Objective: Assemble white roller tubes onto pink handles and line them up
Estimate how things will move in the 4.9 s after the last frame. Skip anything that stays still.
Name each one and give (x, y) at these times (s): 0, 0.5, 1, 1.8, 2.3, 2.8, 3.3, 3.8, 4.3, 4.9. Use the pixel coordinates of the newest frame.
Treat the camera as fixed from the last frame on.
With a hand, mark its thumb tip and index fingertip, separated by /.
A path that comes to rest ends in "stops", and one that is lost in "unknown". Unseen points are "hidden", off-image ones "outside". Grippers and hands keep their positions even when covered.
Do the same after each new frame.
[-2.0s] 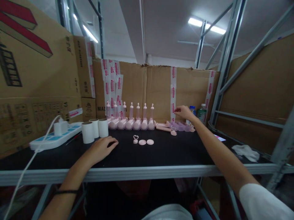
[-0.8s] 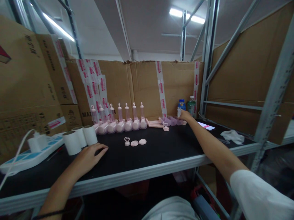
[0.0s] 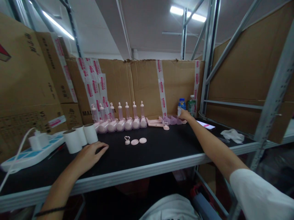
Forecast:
translucent purple tray: (181, 121) (181, 121) (181, 120) (155, 102) (140, 131) (138, 135) stops
translucent purple handle tube: hidden hidden hidden hidden hidden hidden (144, 121) (155, 139) (151, 139) (152, 142)
left hand: (108, 148)/(109, 147) (109, 148)/(109, 147) (109, 147)/(109, 147) (107, 148)/(110, 149) (108, 148)/(110, 148) (108, 148)/(110, 148) (109, 148)/(109, 148) (109, 148)/(110, 148) (107, 148)/(109, 148) (69, 145)/(65, 135)
right hand: (179, 118)/(181, 116) (179, 119)/(181, 116) (181, 118)/(182, 115) (165, 103)/(165, 104) (147, 128)/(150, 130) (145, 130)/(145, 130) (151, 118)/(151, 118) (159, 131)/(160, 132) (153, 136)/(153, 135) (153, 134)/(152, 134)

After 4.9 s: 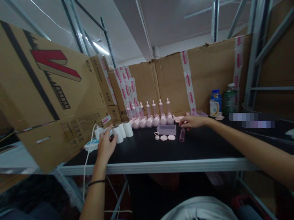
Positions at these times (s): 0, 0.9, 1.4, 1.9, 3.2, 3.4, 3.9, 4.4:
white roller tube: (117, 135) (144, 130) (153, 135) stops
round pink end cap: (171, 137) (171, 137) hidden hidden (151, 125) stops
left hand: (116, 135)/(113, 127) (144, 129)/(136, 120) (155, 134)/(150, 127) (154, 136)/(151, 129) (154, 137)/(149, 126) stops
right hand: (181, 128)/(180, 128) (174, 121)/(174, 123) (170, 141)/(174, 140) unknown

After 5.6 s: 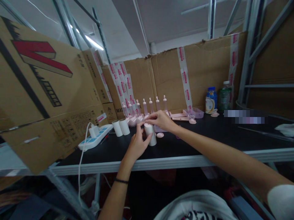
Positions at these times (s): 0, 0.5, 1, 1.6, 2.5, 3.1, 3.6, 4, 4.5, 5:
left hand: (152, 134)/(147, 123) (152, 134)/(147, 125) (152, 134)/(147, 126) (152, 134)/(147, 125) (155, 136)/(153, 134) (154, 136)/(152, 134) (154, 134)/(151, 129) (152, 133)/(149, 121) (152, 132)/(150, 123) (153, 134)/(150, 123)
right hand: (146, 121)/(145, 122) (146, 121)/(145, 122) (147, 121)/(145, 122) (146, 122)/(146, 124) (143, 125)/(147, 128) (143, 125)/(148, 128) (155, 118)/(157, 121) (162, 135)/(162, 135) (160, 138)/(162, 134) (162, 140)/(163, 139)

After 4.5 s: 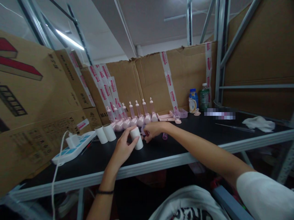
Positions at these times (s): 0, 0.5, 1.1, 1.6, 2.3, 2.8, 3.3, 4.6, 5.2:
white roller tube: (137, 138) (136, 138) (108, 129) (115, 131) (119, 131) (120, 131) (121, 130) (117, 130) (115, 129)
round pink end cap: (147, 139) (144, 135) (140, 130) (134, 129) (133, 130) (134, 131) (135, 131) (131, 131) (129, 129)
left hand: (138, 137)/(137, 127) (139, 139)/(136, 128) (108, 129)/(99, 128) (114, 129)/(107, 130) (119, 130)/(110, 129) (121, 130)/(110, 127) (122, 130)/(110, 127) (117, 129)/(107, 127) (116, 129)/(105, 127)
right hand: (147, 143)/(150, 138) (150, 144)/(151, 143) (142, 136)/(141, 135) (136, 132)/(132, 125) (131, 138)/(129, 125) (132, 139)/(129, 125) (132, 139)/(129, 125) (128, 138)/(126, 124) (126, 135)/(132, 127)

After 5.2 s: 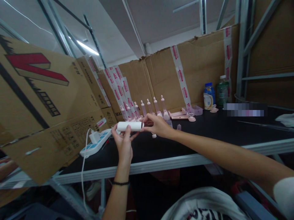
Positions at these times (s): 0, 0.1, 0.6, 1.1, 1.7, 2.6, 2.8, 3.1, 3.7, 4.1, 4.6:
white roller tube: (130, 126) (130, 127) (131, 126) (137, 130) (141, 130) (140, 126) (140, 126) (141, 126) (128, 129) stops
round pink end cap: (143, 126) (143, 127) (143, 128) (142, 140) (143, 139) (142, 131) (142, 131) (144, 129) (126, 134) (125, 139) (127, 140)
left hand: (130, 126)/(120, 124) (131, 127)/(120, 124) (131, 127)/(120, 123) (135, 127)/(129, 122) (137, 128)/(137, 122) (141, 130)/(138, 120) (142, 130)/(138, 121) (143, 129)/(138, 121) (126, 128)/(124, 125) (124, 129)/(128, 124) (126, 129)/(128, 125)
right hand: (140, 132)/(145, 125) (140, 132)/(144, 125) (141, 133)/(144, 127) (139, 148)/(135, 116) (138, 146)/(135, 114) (140, 129)/(140, 112) (140, 130)/(140, 113) (143, 118)/(140, 113) (153, 127)/(154, 124) (165, 112)/(164, 110) (179, 120)/(178, 116)

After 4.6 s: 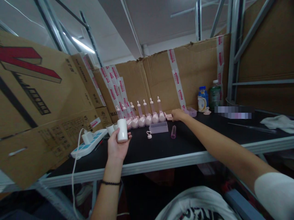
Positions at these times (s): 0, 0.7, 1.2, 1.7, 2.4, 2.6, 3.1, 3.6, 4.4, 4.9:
white roller tube: (122, 130) (121, 131) (128, 132) (135, 133) (139, 133) (141, 134) (137, 135) stops
round pink end cap: (122, 141) (122, 142) (129, 142) (141, 140) (145, 142) (146, 143) hidden hidden hidden hidden
pink roller holder frame: hidden (167, 101) (154, 113) (143, 126) (147, 129) (147, 130) (145, 137) stops
left hand: (121, 130)/(124, 125) (119, 128)/(123, 125) (126, 127)/(123, 121) (135, 128)/(127, 124) (141, 130)/(131, 126) (143, 132)/(133, 127) (140, 131)/(135, 122) (143, 131)/(138, 125) stops
right hand: (174, 121)/(173, 117) (168, 106)/(168, 105) (149, 108)/(151, 110) (138, 121)/(141, 126) (142, 120)/(144, 129) (142, 121)/(143, 129) (140, 123)/(143, 127) stops

